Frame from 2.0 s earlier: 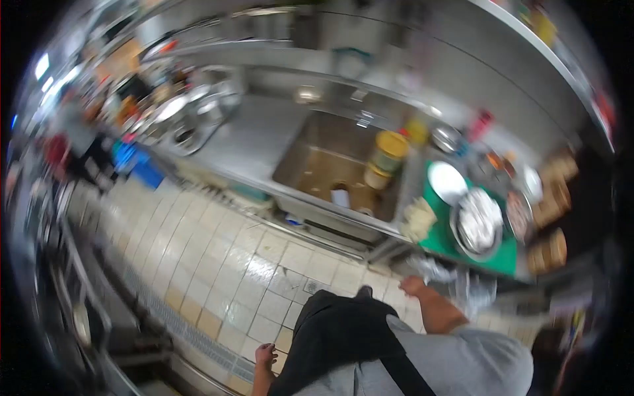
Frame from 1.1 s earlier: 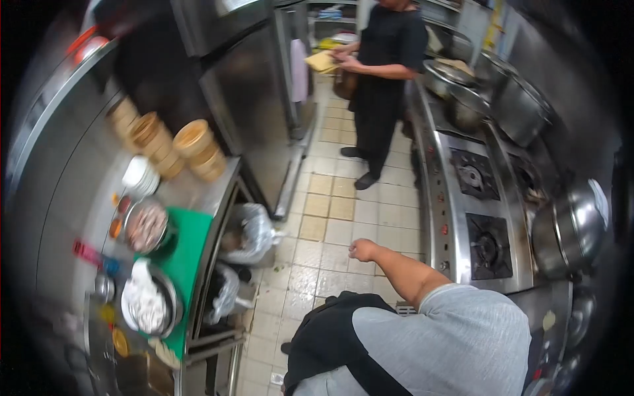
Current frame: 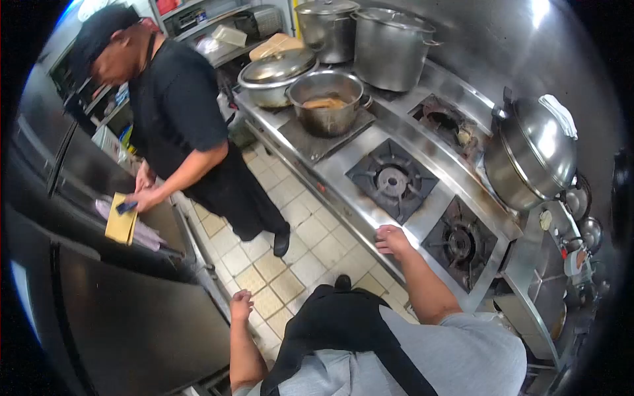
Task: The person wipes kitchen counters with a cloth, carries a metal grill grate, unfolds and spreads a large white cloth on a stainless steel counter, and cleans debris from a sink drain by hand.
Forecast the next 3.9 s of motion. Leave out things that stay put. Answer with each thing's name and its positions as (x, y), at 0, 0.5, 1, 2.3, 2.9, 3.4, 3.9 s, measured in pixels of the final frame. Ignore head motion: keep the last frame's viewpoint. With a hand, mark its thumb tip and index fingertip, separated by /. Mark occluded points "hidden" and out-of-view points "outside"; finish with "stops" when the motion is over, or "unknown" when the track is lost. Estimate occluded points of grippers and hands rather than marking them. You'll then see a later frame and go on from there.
dark metal mesh grate: (317, 141) (317, 141) (303, 134) (297, 128) (476, 322) outside hidden
steel two-handled pot of broth: (327, 102) (327, 102) (324, 89) (367, 92) hidden hidden hidden
left hand: (249, 293)/(248, 293) (301, 153)/(295, 155) (303, 141)/(300, 144) (267, 124)/(275, 113) (470, 262)/(476, 249) (500, 358)/(490, 363) (455, 341)/(457, 338)
right hand: (378, 232)/(379, 230) (330, 117)/(342, 130) (329, 109)/(329, 111) (374, 220)/(370, 225) (444, 395)/(450, 369) outside outside

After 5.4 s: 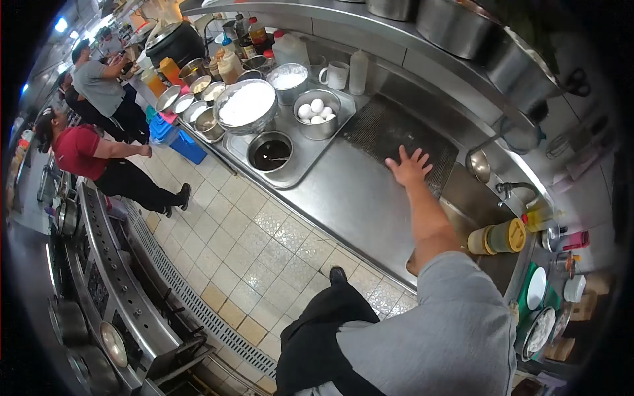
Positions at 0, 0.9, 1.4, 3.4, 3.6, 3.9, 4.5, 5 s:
large white cloth: (540, 331) (540, 331) (546, 323) hidden (568, 339) (509, 355) (371, 383) (301, 358)
crumpled white cloth: hidden hidden hidden hidden (559, 338) (526, 332) (534, 334) (534, 334)
left hand: (278, 377)/(280, 379) (230, 280)/(230, 278) (307, 337)/(309, 330) unknown
right hand: (387, 162)/(403, 147) (433, 360)/(442, 357) (542, 335)/(548, 332) unknown

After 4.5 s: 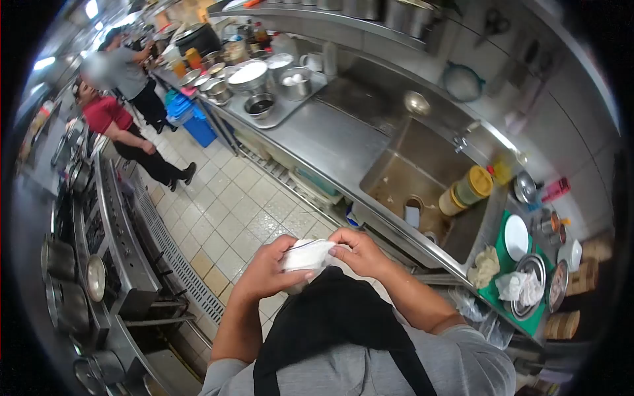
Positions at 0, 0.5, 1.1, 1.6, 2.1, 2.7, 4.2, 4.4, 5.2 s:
large white cloth: (307, 257) (244, 235) (234, 194) (210, 177) (213, 157) (272, 121) (337, 133) (338, 137) (334, 117)
left hand: (308, 274)/(303, 254) (210, 260)/(207, 254) (227, 198)/(231, 191) (188, 176)/(192, 169) (179, 142)/(183, 138) (232, 89)/(237, 87) (349, 72)/(349, 70) (351, 75)/(350, 72) (272, 126)/(271, 124)
right hand: (330, 256)/(329, 247) (268, 212)/(273, 211) (241, 196)/(241, 191) (228, 166)/(231, 163) (256, 149)/(261, 151) (323, 122)/(326, 125) (395, 91)/(400, 92) (392, 93)/(398, 92) (357, 147)/(361, 151)

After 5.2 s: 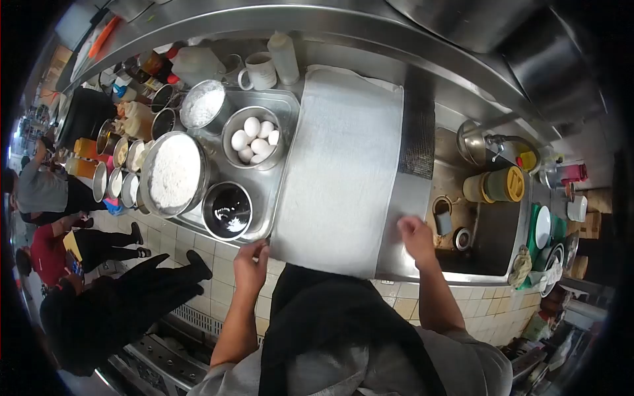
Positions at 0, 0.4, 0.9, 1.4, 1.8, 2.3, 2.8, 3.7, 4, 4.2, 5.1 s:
crumpled white cloth: (553, 272) (553, 272) (553, 272) (553, 272) (553, 272) (551, 273) (565, 295) (365, 375) (338, 365) (364, 377) (380, 364)
gray-blue sponge: (444, 223) (444, 223) (444, 223) (444, 223) (444, 223) (444, 223) (444, 223) (444, 223) (444, 223) (443, 222) (438, 168)
left hand: (270, 247)/(265, 240) (270, 246)/(266, 242) (263, 244)/(260, 241) (273, 258)/(266, 247) (291, 250)/(283, 241) (414, 244)/(411, 233) (478, 307)/(479, 296) (361, 369)/(358, 365) (337, 371)/(329, 371) (357, 383)/(351, 386) (389, 381)/(382, 384)
right hand: (399, 222)/(403, 220) (374, 259)/(382, 262) (384, 273)/(388, 273) (371, 289)/(374, 280) (465, 311)/(469, 305) (540, 279)/(549, 269) (577, 306)/(577, 302) (468, 319)/(467, 309) (474, 263)/(473, 251) (458, 238)/(452, 222) (439, 212)/(438, 205)

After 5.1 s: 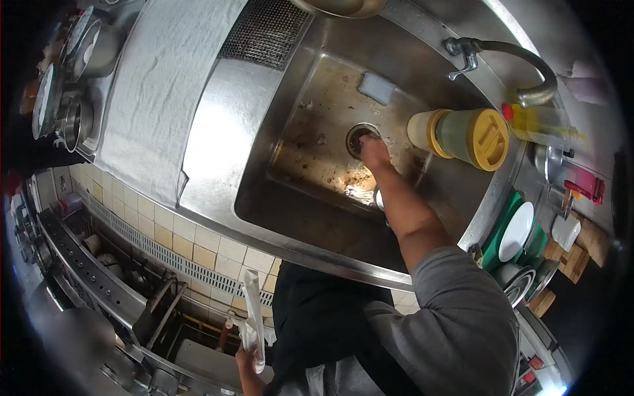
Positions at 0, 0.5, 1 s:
crumpled white cloth: (252, 322) (260, 337) (264, 327)

